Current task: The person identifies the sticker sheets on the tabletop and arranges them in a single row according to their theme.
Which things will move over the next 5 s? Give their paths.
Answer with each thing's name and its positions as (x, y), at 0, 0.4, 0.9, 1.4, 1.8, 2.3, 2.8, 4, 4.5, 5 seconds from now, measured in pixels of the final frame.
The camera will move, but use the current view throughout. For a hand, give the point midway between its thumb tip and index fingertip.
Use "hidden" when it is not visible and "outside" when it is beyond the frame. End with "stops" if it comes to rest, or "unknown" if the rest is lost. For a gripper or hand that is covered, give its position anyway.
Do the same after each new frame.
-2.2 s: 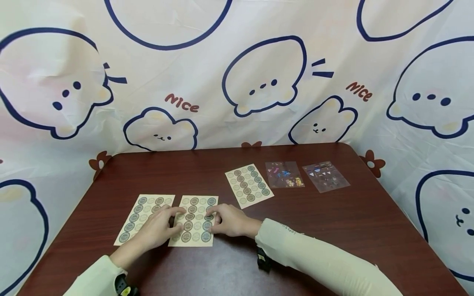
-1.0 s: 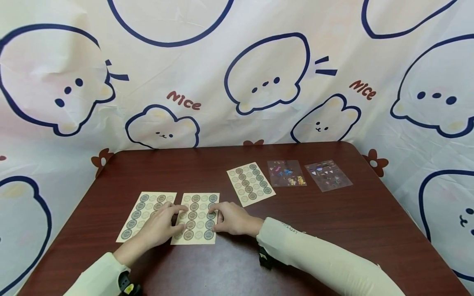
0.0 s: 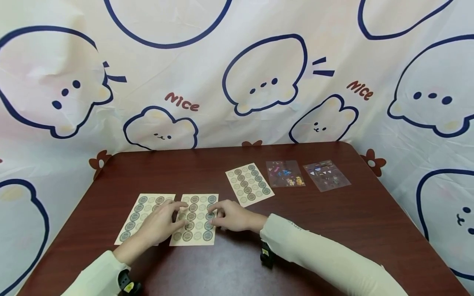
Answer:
left hand: (182, 214) (189, 208) (195, 203) (204, 199) (208, 195) (209, 188) (215, 186) (223, 183) (231, 182) (233, 187)
right hand: (203, 217) (205, 211) (215, 206) (227, 199) (235, 190) (241, 185) (249, 180) (257, 177) (256, 180) (257, 183)

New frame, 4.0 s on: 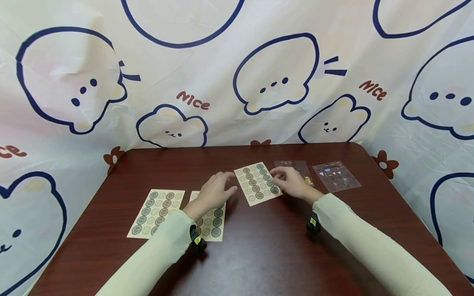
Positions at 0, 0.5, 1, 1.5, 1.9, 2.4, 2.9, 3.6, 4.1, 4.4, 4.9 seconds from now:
left hand: (231, 182) (240, 180) (241, 185) (244, 189) (244, 188) (243, 188) (243, 188) (239, 184) (239, 183) (242, 184) (243, 184)

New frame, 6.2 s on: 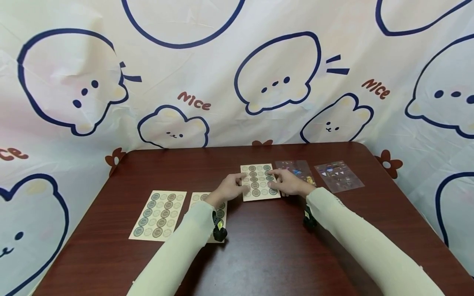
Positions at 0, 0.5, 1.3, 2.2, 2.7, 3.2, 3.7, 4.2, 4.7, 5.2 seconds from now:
cream sheet of round stickers: (260, 182) (260, 182) (260, 182) (260, 184) (260, 184) (259, 187) (259, 189) (259, 192) (259, 198) (258, 207)
left hand: (243, 181) (244, 183) (244, 183) (244, 183) (243, 183) (242, 185) (241, 188) (241, 192) (240, 197) (239, 205)
right hand: (262, 179) (263, 179) (263, 179) (264, 182) (263, 181) (261, 182) (262, 185) (263, 189) (262, 194) (262, 203)

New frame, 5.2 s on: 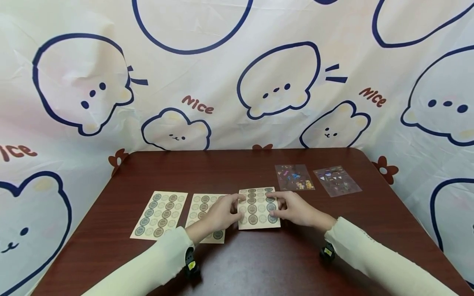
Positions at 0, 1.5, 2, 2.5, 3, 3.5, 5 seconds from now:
left hand: (240, 206) (238, 215) stops
right hand: (262, 204) (260, 215) stops

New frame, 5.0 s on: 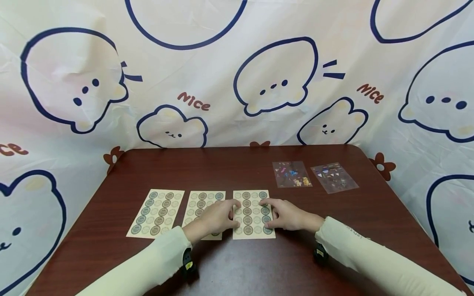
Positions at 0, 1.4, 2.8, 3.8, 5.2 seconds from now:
left hand: (235, 216) (238, 208) (250, 184) (265, 181) (265, 180)
right hand: (256, 215) (259, 207) (281, 180) (290, 172) (287, 179)

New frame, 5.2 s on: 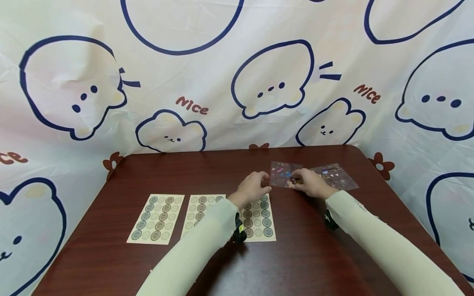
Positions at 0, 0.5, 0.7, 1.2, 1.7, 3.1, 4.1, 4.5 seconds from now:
clear sheet of colorful stickers: (288, 175) (280, 176) (278, 176) (272, 176) (268, 177) (268, 176) (267, 175) (265, 173)
left hand: (265, 182) (260, 180) (256, 180) (257, 179) (253, 178) stops
right hand: (287, 181) (281, 180) (282, 177) (280, 180) (276, 180) (276, 174) (274, 175) (272, 172)

